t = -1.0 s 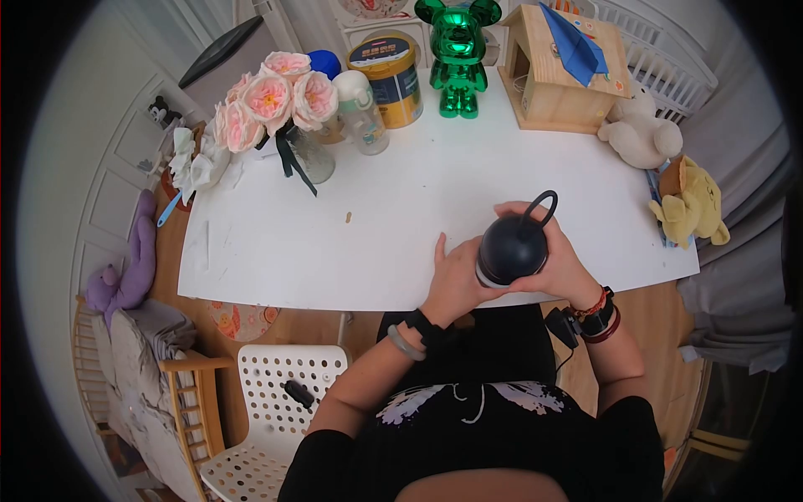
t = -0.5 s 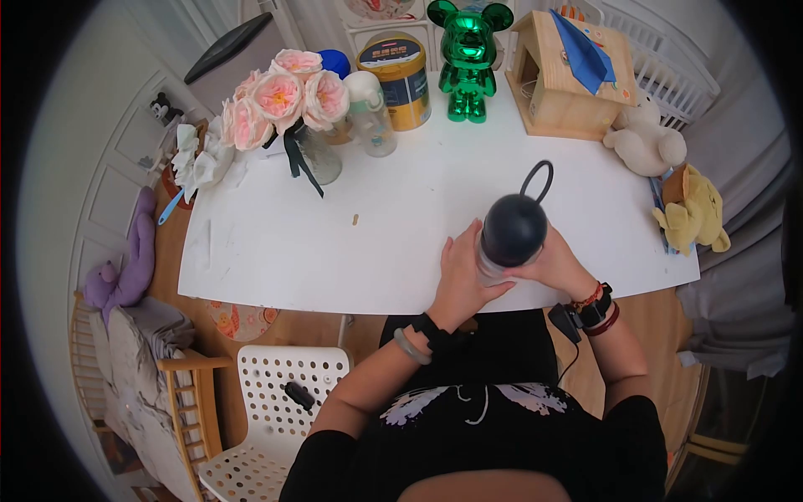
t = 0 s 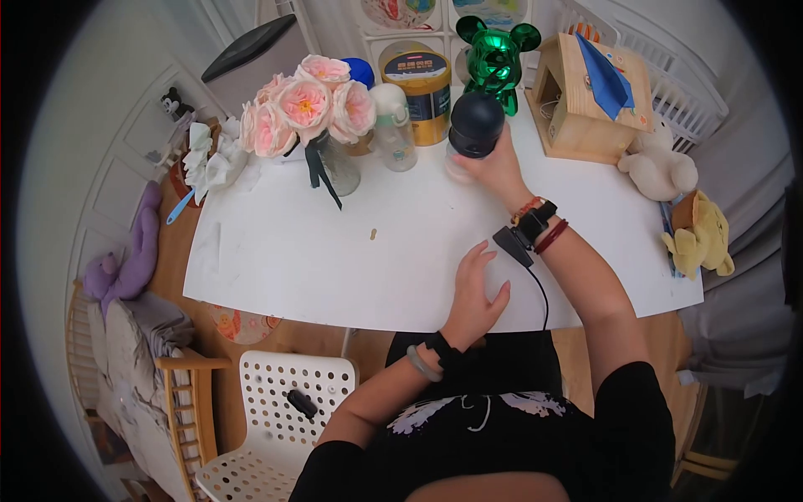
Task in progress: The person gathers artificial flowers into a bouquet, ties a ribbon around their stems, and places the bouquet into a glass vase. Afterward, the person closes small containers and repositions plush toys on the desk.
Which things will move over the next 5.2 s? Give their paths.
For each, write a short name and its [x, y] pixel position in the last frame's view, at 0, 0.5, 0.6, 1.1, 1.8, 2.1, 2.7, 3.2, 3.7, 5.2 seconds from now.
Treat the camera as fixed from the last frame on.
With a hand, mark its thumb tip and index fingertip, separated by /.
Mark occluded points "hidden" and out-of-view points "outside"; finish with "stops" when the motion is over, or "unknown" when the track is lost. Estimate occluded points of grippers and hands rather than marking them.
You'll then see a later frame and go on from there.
clear water bottle with dark lid: [473, 136] [439, 128] stops
yellow plush toy: [699, 236] [699, 236] [699, 236] [699, 236] [698, 237] [693, 236] [701, 247] [702, 206] [524, 134] [512, 132]
left hand: [504, 284]/[493, 253] [500, 284]/[495, 267] [501, 285]/[496, 268] [501, 285]/[498, 272] [503, 288]/[503, 276] stops
right hand: [455, 158]/[486, 113] [426, 149]/[448, 112] [425, 149]/[448, 111] [462, 158]/[490, 117] [710, 225]/[730, 229] [702, 228]/[726, 228] [704, 255]/[728, 258] [698, 232]/[738, 228] [527, 154]/[560, 122] [672, 183]/[681, 180]

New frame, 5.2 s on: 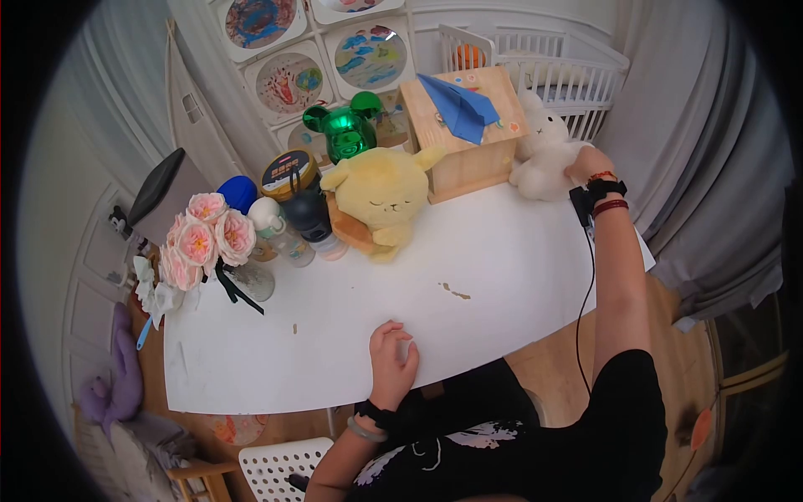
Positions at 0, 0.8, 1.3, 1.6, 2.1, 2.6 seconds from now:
white plush rabbit: [547, 154] [566, 146] [556, 149] [497, 182] [493, 190] [479, 191]
right hand: [569, 172]/[580, 163] [594, 174]/[602, 177] [568, 206]/[577, 218] [532, 224]/[541, 232] [531, 237]/[544, 218] [473, 199]/[501, 142]

